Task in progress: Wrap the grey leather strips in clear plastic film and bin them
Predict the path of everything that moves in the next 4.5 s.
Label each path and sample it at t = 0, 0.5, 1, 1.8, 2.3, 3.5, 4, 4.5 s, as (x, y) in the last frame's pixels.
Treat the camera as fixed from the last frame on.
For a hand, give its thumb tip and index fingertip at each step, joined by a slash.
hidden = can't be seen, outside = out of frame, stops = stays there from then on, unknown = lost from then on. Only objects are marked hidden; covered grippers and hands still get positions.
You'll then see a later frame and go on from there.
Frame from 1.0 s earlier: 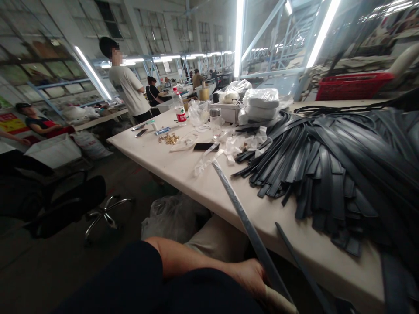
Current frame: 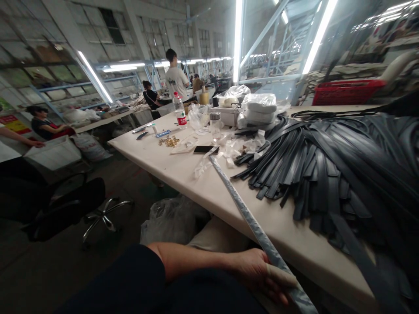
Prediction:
film-wrapped grey leather strip: (263, 239) (253, 244) (247, 284) (274, 294) outside hidden hidden hidden
left hand: (295, 290)/(295, 290) (217, 174)/(227, 174) (277, 233)/(283, 240) (327, 284)/(310, 292) outside/(349, 311) outside outside outside

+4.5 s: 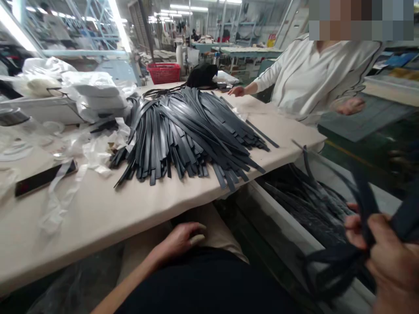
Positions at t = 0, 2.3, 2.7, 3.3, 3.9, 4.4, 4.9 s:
bunch of grey leather strips: (370, 235) hidden (201, 189) (133, 214) (133, 202) (160, 183) (182, 212)
clear plastic film sleeve: (57, 201) (49, 191) (48, 202) (56, 204) (65, 213) (71, 212) (73, 217)
left hand: (205, 238)/(208, 231) (81, 191)/(82, 192) (96, 207)/(104, 204) (110, 213)/(119, 211) (139, 224)/(148, 218) (134, 217)/(140, 224) (132, 213)/(140, 216)

